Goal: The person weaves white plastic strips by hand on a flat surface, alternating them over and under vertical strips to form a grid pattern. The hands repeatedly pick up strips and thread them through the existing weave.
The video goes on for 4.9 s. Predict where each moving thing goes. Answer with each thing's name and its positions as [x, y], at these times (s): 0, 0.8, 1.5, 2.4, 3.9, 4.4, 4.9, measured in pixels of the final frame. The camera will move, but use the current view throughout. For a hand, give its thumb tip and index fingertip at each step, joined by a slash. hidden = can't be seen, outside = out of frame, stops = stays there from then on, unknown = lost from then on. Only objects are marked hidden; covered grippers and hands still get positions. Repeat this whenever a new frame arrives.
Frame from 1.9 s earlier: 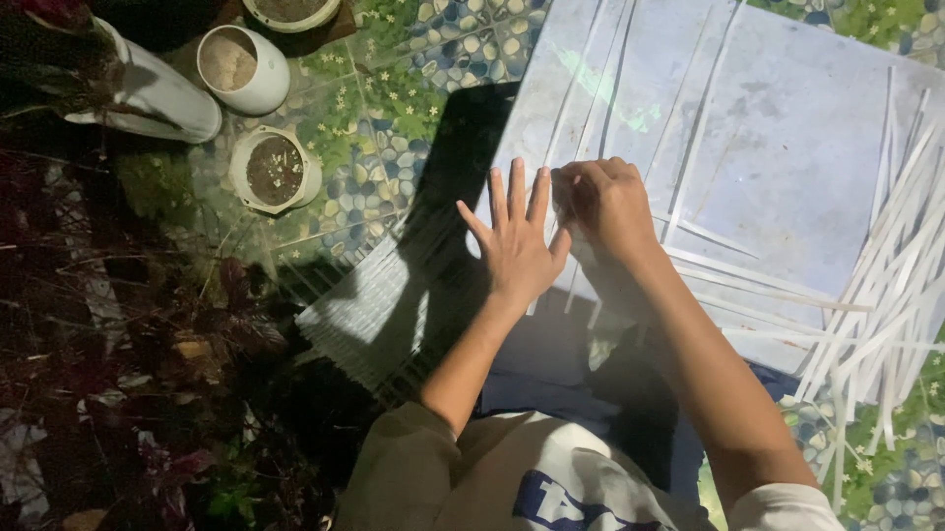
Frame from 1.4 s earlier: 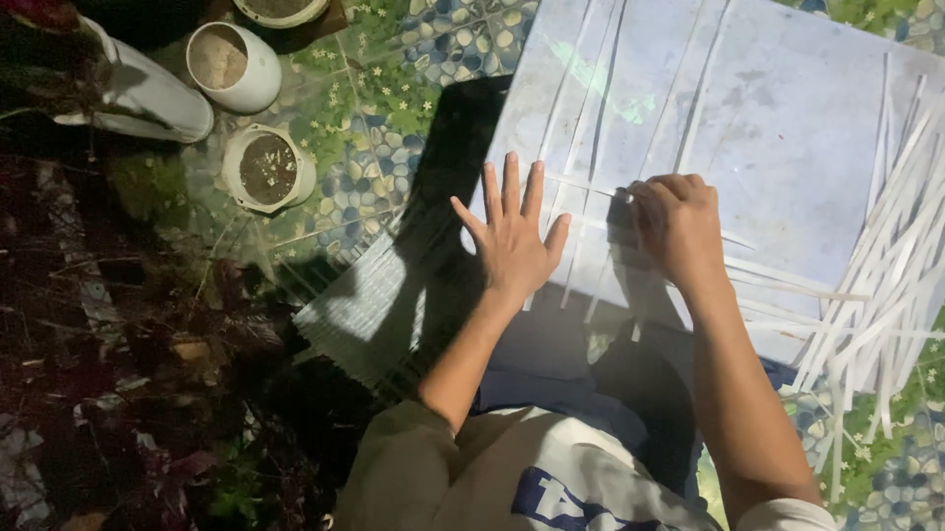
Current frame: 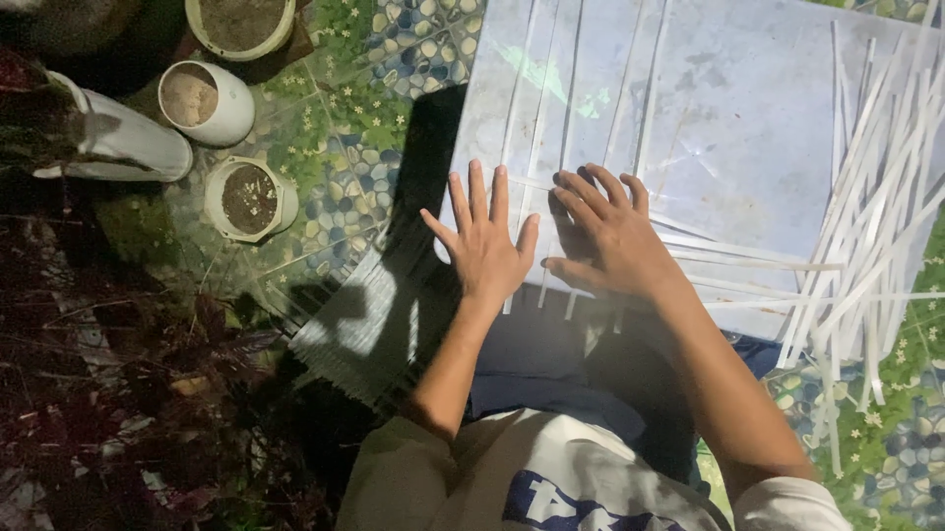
short white plastic strip: [598, 204] [607, 206] [609, 207] [609, 207] [609, 207] [626, 207] [617, 198]
left hand: [535, 218]/[502, 171] [520, 215]/[502, 172] [511, 214]/[501, 177] [508, 216]/[499, 179] [537, 236]/[532, 192] stops
right hand: [544, 266]/[555, 192] [584, 208]/[576, 200] [579, 276]/[588, 231] [596, 249]/[609, 206] [614, 300]/[628, 246] [684, 248]/[678, 220] [671, 216]/[652, 208]

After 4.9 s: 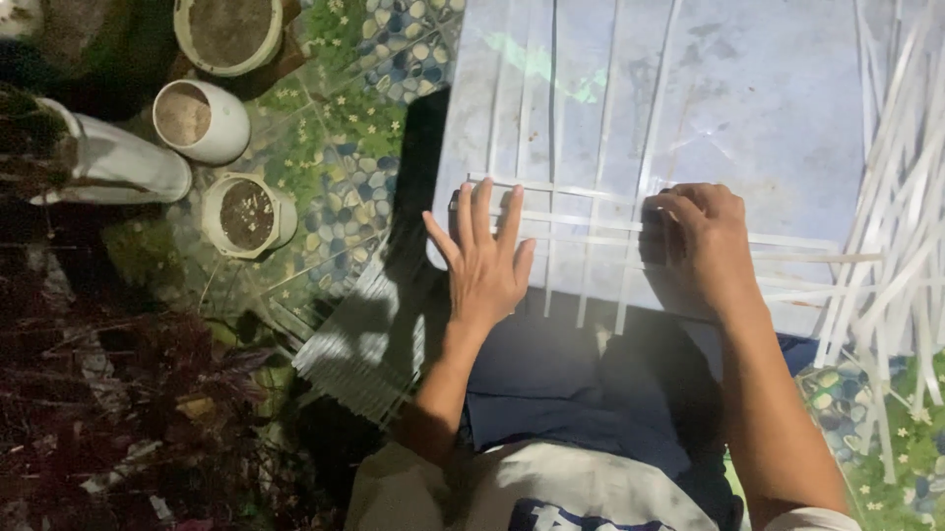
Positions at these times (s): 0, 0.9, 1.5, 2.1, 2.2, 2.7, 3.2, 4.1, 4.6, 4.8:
short white plastic strip: [608, 196] [596, 204] [591, 210] [594, 209] [595, 209] [592, 215] [596, 218] [590, 228] stops
left hand: [533, 239]/[520, 189] [531, 242]/[527, 195] [528, 240]/[523, 195] [530, 242]/[526, 196] [529, 242]/[528, 198] [529, 242]/[526, 201] [528, 243]/[523, 209] [525, 238]/[528, 215] stops
right hand: [664, 210]/[644, 204] [531, 291]/[537, 198] [553, 259]/[556, 197] [566, 256]/[565, 224] [569, 254]/[565, 225] [566, 253]/[569, 210] [569, 247]/[571, 216] [568, 246]/[568, 227] stops

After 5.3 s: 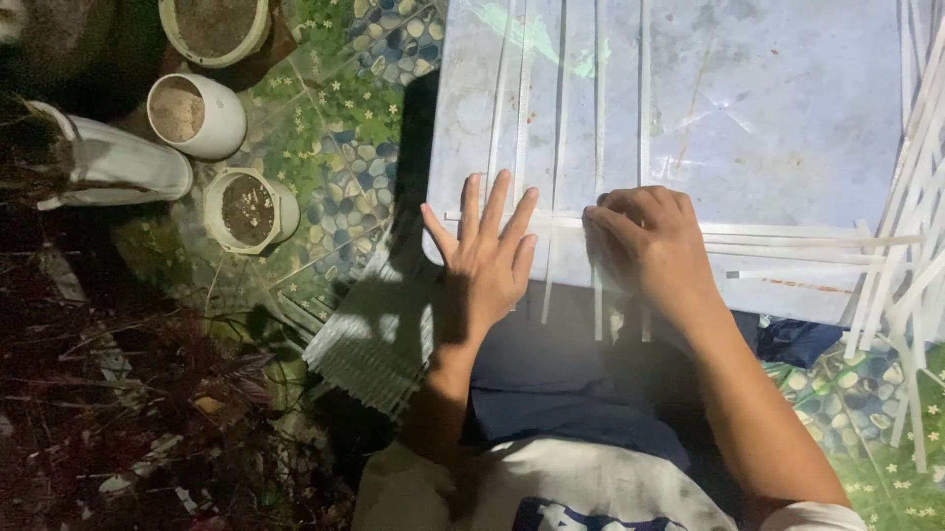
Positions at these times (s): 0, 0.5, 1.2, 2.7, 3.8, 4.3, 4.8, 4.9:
long white plastic strip: [715, 239] [716, 219] [695, 214] [696, 215] [709, 223] [783, 180] [835, 150] [812, 151]
left hand: [533, 232]/[536, 192] [538, 234]/[537, 184] [539, 236]/[538, 184] [543, 238]/[527, 183] [539, 235]/[517, 179] stops
right hand: [602, 225]/[591, 215] [605, 208]/[593, 205] [581, 219]/[575, 213] [699, 223]/[696, 218] [725, 241]/[717, 214] unknown

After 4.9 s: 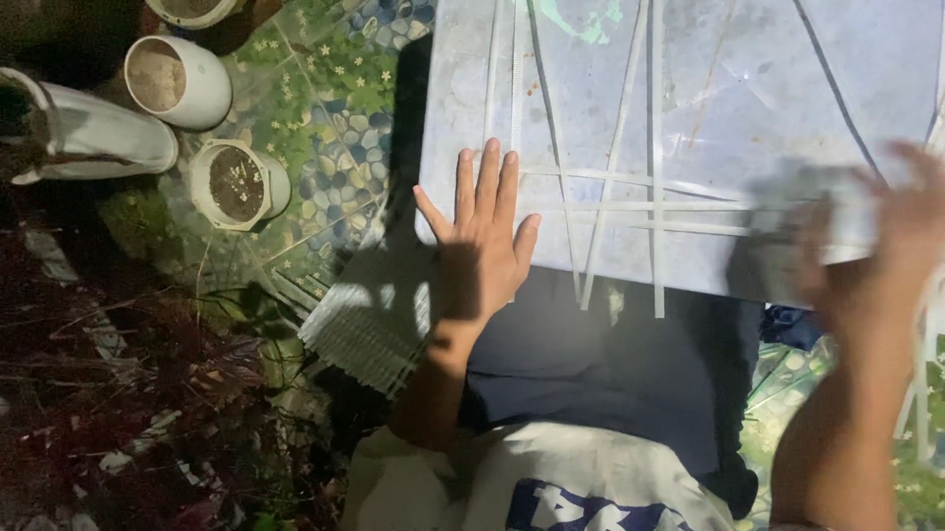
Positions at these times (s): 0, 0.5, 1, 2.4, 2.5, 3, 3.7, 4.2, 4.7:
short white plastic strip: [616, 177] [616, 177] [609, 176] [598, 201] [600, 199] [624, 196] stops
thin white plastic strip: [551, 115] [558, 107] [562, 108] [575, 106] stops
left hand: [536, 214]/[516, 157] [534, 212]/[511, 153] [533, 215]/[512, 155] [530, 218]/[519, 191] [528, 217]/[524, 190] [554, 222]/[561, 166] [597, 216]/[610, 156] stops
right hand: [805, 228]/[787, 187] [567, 251]/[559, 210] [545, 253]/[550, 206] [563, 211]/[559, 202] [563, 215]/[556, 199] [596, 271]/[609, 211] [645, 246]/[650, 207] [671, 237]/[668, 198] [679, 244]/[672, 206]

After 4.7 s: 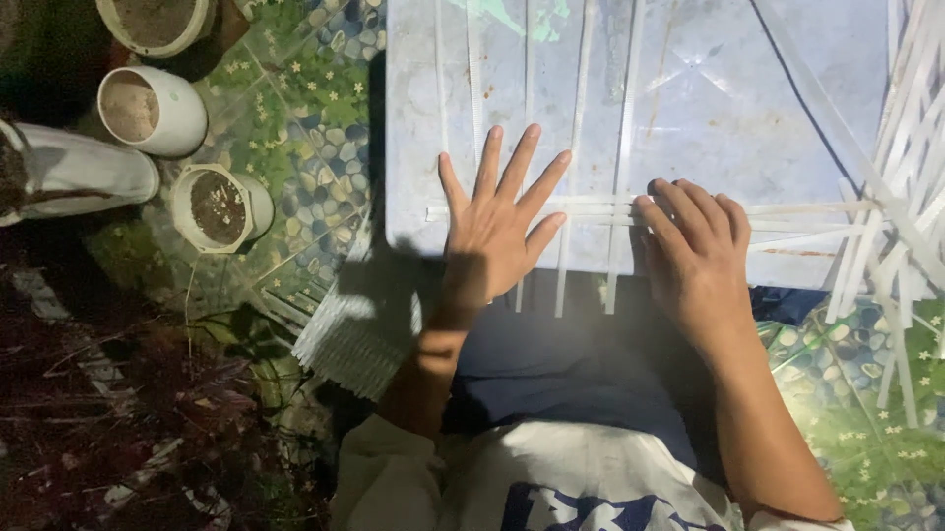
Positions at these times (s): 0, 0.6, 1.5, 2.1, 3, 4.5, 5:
thin white plastic strip: [530, 112] [530, 112] [530, 112] [530, 112] [499, 97] [514, 97] [515, 97]
thin white plastic strip: [579, 118] [579, 118] [576, 95] [577, 95] [571, 101] stops
wider white plastic strip: [628, 118] [628, 118] [627, 95] [630, 97] [617, 101] stops
left hand: [561, 212]/[568, 155] [556, 208]/[558, 148] [556, 193]/[561, 134] [557, 191]/[560, 126] [461, 179]/[430, 123] [444, 176]/[418, 123] [442, 177]/[418, 124]
right hand: [648, 237]/[635, 200] [619, 258]/[644, 187] [540, 231]/[567, 134] [542, 233]/[566, 140] [465, 185]/[463, 136] [489, 139]/[493, 86] [470, 155]/[451, 118]

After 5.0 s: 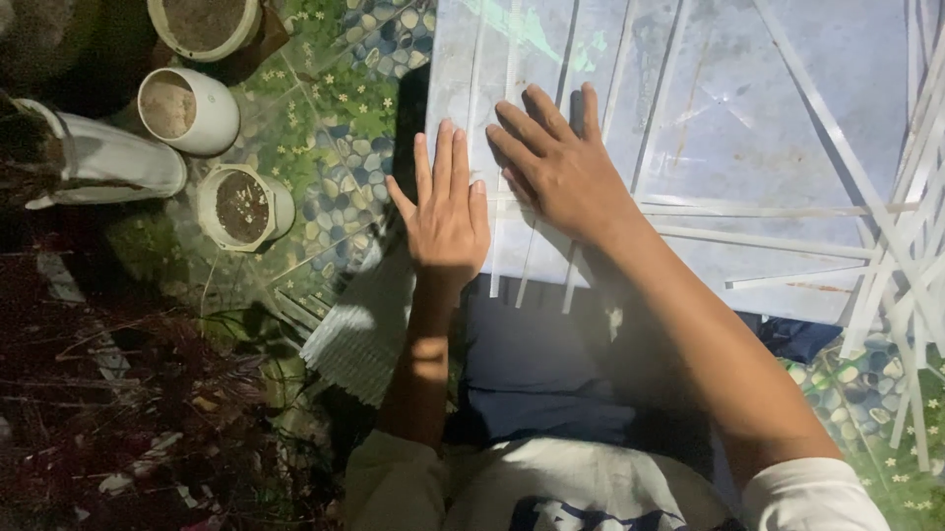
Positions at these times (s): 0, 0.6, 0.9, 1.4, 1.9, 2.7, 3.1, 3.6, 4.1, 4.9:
thin white plastic strip: [608, 118] [608, 118] [608, 118] [606, 127] [605, 126] [597, 129] stops
right hand: [507, 165]/[493, 128] [521, 168]/[518, 118] [529, 164]/[551, 108] [561, 209]/[601, 116] [572, 239]/[601, 126] [599, 267]/[616, 158] [576, 330]/[581, 329] [579, 312]/[571, 322] [614, 326]/[613, 330] [678, 235]/[672, 198]

